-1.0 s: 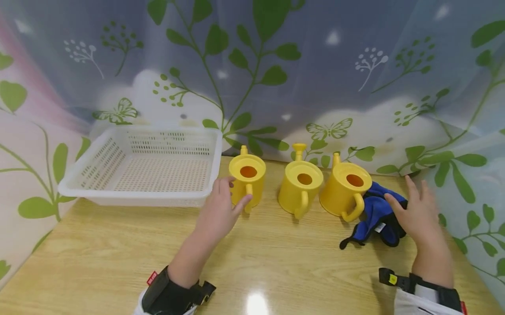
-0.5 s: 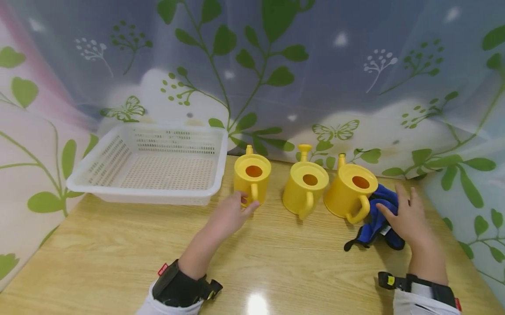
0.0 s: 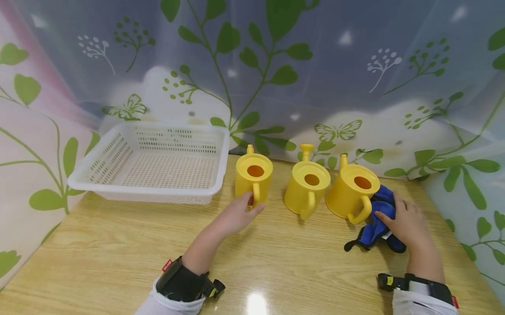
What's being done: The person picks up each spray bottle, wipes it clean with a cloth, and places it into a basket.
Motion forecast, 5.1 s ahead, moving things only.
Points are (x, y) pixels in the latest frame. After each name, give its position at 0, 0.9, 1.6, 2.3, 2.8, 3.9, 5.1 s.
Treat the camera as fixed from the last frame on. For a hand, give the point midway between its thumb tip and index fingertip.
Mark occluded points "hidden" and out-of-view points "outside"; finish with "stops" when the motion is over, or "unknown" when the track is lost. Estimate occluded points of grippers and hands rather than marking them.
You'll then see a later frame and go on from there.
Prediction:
yellow watering can: (253, 179) (253, 180) (254, 179) (264, 175) (279, 177) stops
blue cloth with black trim: (380, 220) (383, 222) (404, 208) (421, 187) (379, 182) (303, 179) (299, 191)
left hand: (259, 199) (257, 194) (253, 182) (254, 171) (257, 165) (262, 167) (267, 172)
right hand: (378, 198) (387, 209) (413, 196) (436, 181) (390, 168) (297, 166) (282, 176)

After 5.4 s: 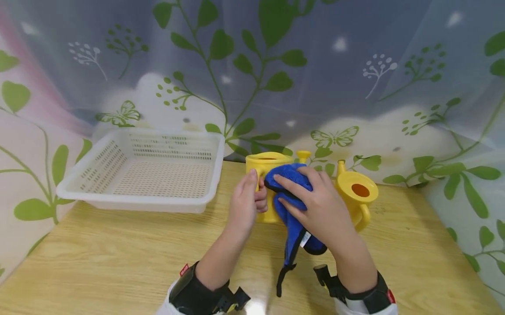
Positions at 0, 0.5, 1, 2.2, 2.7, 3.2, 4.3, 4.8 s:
yellow watering can: (268, 186) (261, 180) (260, 179) (264, 181) (270, 185) (265, 180) (273, 183) (275, 185)
blue cloth with black trim: (294, 206) (292, 212) (292, 216) (295, 212) (300, 203) (302, 215) (307, 204) (309, 202)
left hand: (259, 178) (249, 173) (243, 171) (249, 175) (255, 178) (242, 171) (250, 175) (252, 177)
right hand: (277, 189) (272, 199) (271, 207) (278, 195) (286, 182) (279, 200) (292, 183) (295, 180)

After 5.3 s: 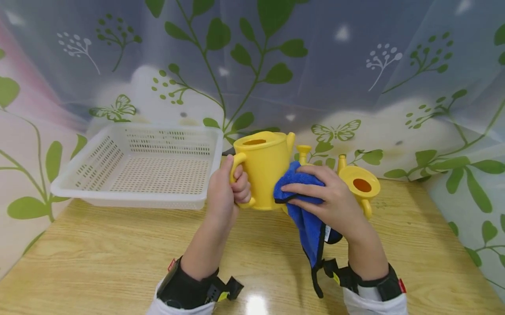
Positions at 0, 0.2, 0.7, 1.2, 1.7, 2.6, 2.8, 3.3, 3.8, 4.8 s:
yellow watering can: (264, 171) (259, 167) (264, 170) (275, 179) (279, 181) (261, 168) (263, 169) (269, 173) (274, 176) (275, 176)
blue cloth with black trim: (306, 208) (306, 214) (308, 211) (312, 205) (316, 203) (317, 221) (316, 222) (318, 218) (317, 211) (320, 215)
left hand: (234, 165) (229, 165) (234, 167) (247, 171) (251, 174) (228, 166) (229, 166) (234, 168) (239, 171) (238, 171)
right hand: (286, 194) (285, 200) (289, 194) (299, 176) (303, 174) (294, 199) (296, 197) (299, 188) (303, 180) (305, 181)

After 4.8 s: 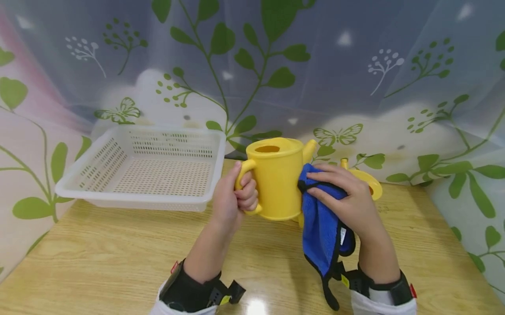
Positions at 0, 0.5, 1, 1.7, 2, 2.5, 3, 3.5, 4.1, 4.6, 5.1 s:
yellow watering can: (277, 179) (269, 171) (280, 180) (288, 186) (280, 179) (271, 173) (296, 191) (290, 187) (270, 171) (286, 183) (293, 187)
blue cloth with black trim: (322, 218) (330, 230) (330, 224) (325, 213) (321, 217) (323, 220) (333, 201) (328, 199) (321, 215) (323, 208) (335, 196)
left hand: (240, 173) (229, 170) (240, 173) (252, 181) (243, 176) (231, 172) (260, 187) (254, 184) (231, 172) (250, 182) (261, 191)
right hand: (306, 184) (306, 196) (311, 186) (319, 171) (310, 176) (303, 186) (328, 164) (322, 165) (303, 183) (316, 172) (339, 159)

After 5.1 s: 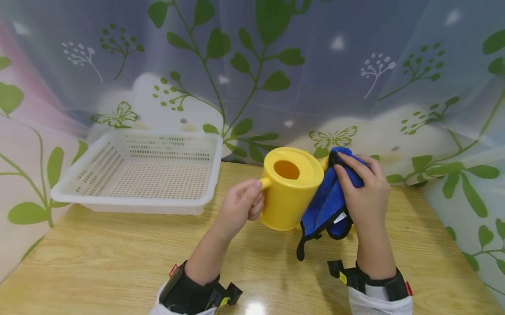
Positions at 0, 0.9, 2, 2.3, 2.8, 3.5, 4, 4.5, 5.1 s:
yellow watering can: (289, 189) (266, 175) (256, 168) (257, 169) (250, 167) (253, 173) (249, 166) (250, 168) (253, 178)
blue cloth with black trim: (330, 197) (330, 198) (314, 197) (304, 197) (292, 194) (283, 185) (303, 193) (312, 197) (287, 180)
left hand: (257, 193) (263, 199) (267, 195) (275, 197) (273, 197) (276, 199) (261, 195) (259, 197) (264, 200)
right hand: (333, 161) (331, 163) (284, 175) (275, 177) (264, 172) (252, 165) (269, 175) (276, 178) (251, 163)

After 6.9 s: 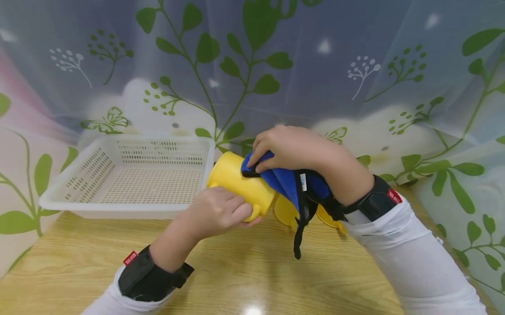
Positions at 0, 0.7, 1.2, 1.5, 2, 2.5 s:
blue cloth with black trim: (289, 182) (274, 175) (298, 183) (308, 186) (298, 178) (274, 166)
right hand: (254, 170) (237, 162) (259, 171) (269, 173) (260, 166) (237, 155)

